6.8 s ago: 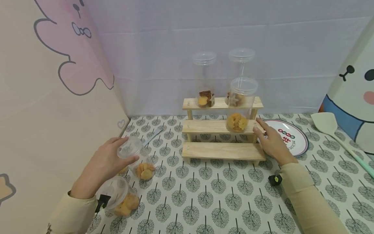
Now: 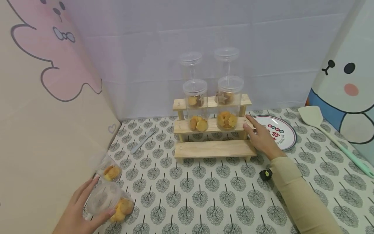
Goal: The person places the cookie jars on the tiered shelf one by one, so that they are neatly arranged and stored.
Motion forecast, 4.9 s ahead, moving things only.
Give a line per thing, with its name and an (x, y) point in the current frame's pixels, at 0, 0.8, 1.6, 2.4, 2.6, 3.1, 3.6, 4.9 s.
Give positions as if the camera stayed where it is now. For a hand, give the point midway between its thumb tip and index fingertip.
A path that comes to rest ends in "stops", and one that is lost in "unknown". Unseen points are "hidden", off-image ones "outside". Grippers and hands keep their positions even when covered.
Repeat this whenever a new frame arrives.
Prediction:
short wide clear cookie jar: (112, 203) (113, 202) (113, 202) (136, 174) (144, 165) (178, 146) (204, 137) (234, 139)
left hand: (106, 193) (112, 197) (111, 196) (134, 169) (144, 161) (180, 143) (208, 133) (238, 134)

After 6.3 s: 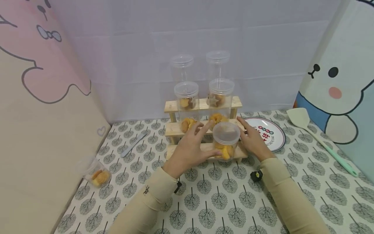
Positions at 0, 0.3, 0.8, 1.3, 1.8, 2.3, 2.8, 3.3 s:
small clear cookie jar: (96, 173) (96, 173) (96, 173) (96, 173) (96, 172) (96, 172) (97, 172) (104, 164)
left hand: (216, 137) (187, 144) (117, 149) (94, 159) (91, 162) (93, 163) (92, 163) (101, 156)

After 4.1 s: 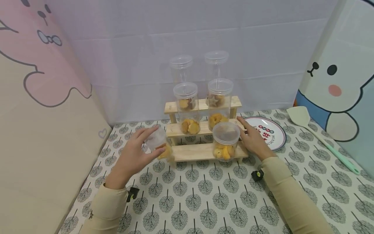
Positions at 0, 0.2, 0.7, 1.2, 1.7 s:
small clear cookie jar: (160, 144) (171, 142) (191, 141) stops
left hand: (160, 139) (173, 136) (196, 137) stops

